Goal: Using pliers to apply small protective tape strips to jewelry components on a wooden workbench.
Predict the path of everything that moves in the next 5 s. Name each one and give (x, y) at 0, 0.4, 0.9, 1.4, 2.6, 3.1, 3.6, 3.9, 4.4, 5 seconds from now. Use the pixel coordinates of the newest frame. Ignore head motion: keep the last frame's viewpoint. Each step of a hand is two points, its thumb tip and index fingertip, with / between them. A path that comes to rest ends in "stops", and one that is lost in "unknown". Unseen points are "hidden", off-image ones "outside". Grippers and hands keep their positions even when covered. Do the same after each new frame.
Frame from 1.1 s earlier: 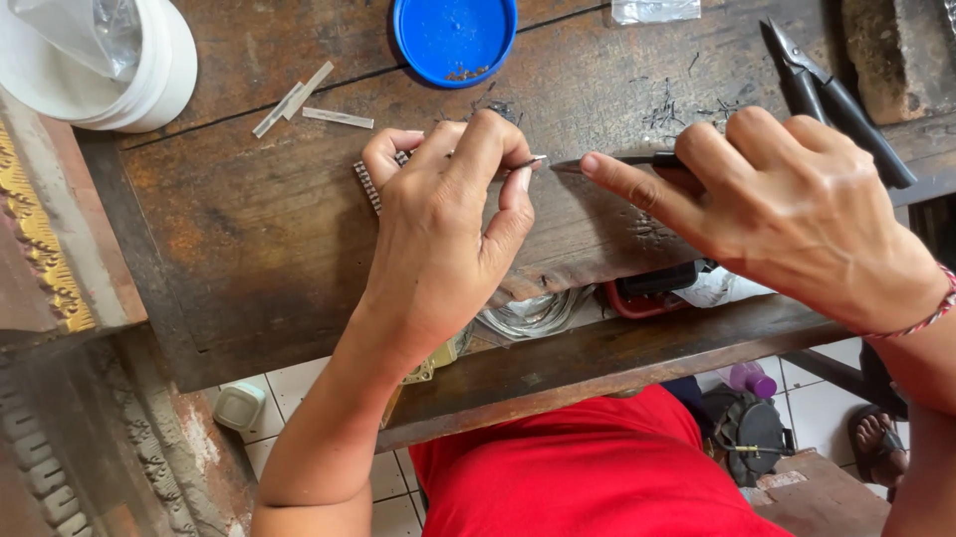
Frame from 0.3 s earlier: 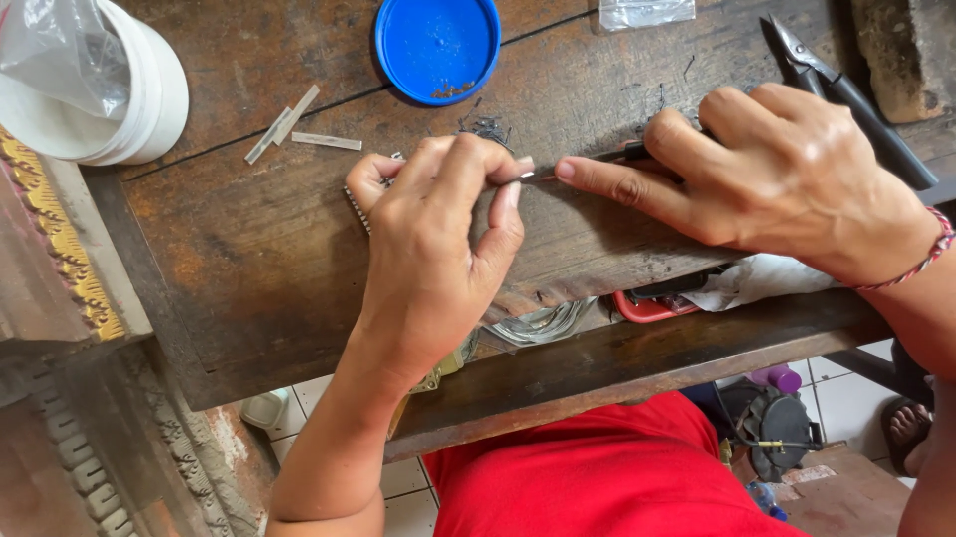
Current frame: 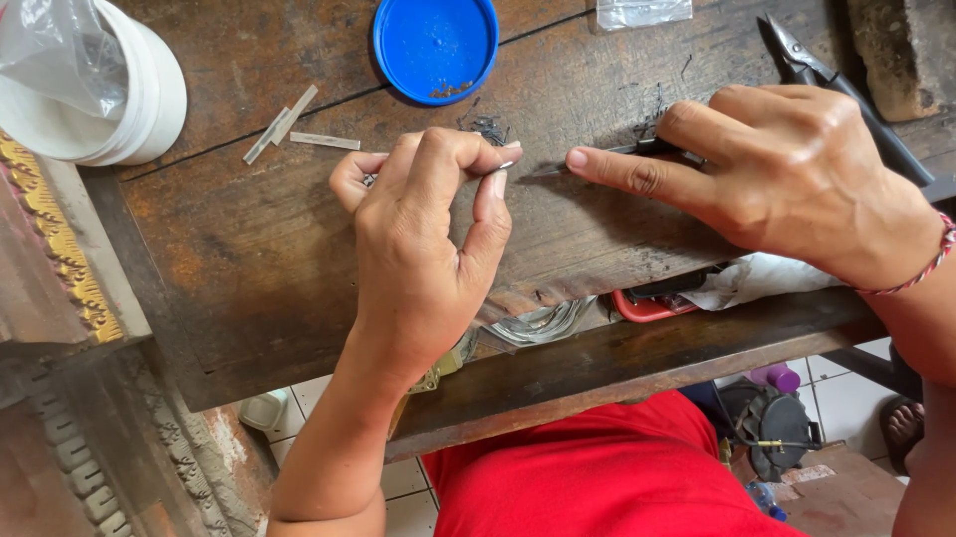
steel jewelry pliers: (629, 151) (617, 154) (618, 159) (636, 158) (639, 205) (637, 209) stops
small patterned silver strip: (505, 166) (522, 177) (533, 183) (482, 151) (537, 173) (538, 177) (541, 181) (543, 184) (527, 179) (527, 183)
left hand: (487, 175)/(498, 178) (501, 188)/(512, 188) (501, 190)/(520, 188) (475, 160)/(480, 154) (538, 204)/(527, 200) (534, 202)/(527, 205) (534, 204)/(528, 204) (535, 206)/(529, 205) (534, 205)/(521, 204) (535, 212)/(522, 203)
right hand: (667, 126)/(570, 155) (632, 141)/(548, 155) (621, 133)/(542, 164) (676, 131)/(600, 136) (646, 202)/(592, 170) (650, 204)/(595, 173) (653, 207)/(595, 176) (659, 205)/(597, 177) (657, 188)/(595, 170) (655, 194)/(590, 176)

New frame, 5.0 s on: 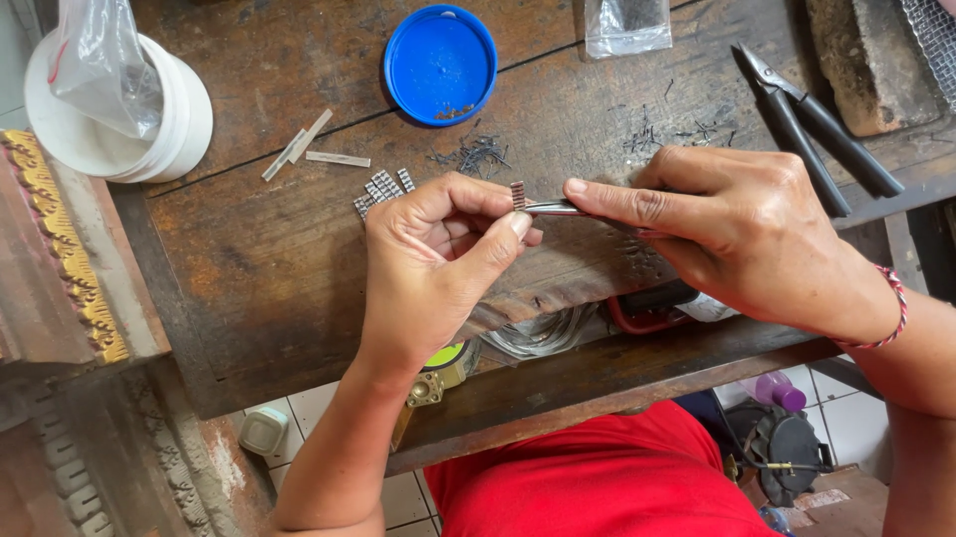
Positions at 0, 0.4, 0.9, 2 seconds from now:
steel jewelry pliers: (614, 221) (614, 221) (606, 217) (652, 154)
small patterned silver strip: (518, 197) (524, 182) (501, 176) (261, 177)
left hand: (527, 224)/(514, 215) (525, 217)/(520, 207) (504, 205)/(494, 204) (260, 206)/(250, 204)
right hand: (638, 207)/(576, 190) (639, 207)/(580, 186) (641, 191)/(579, 176) (652, 142)/(633, 102)

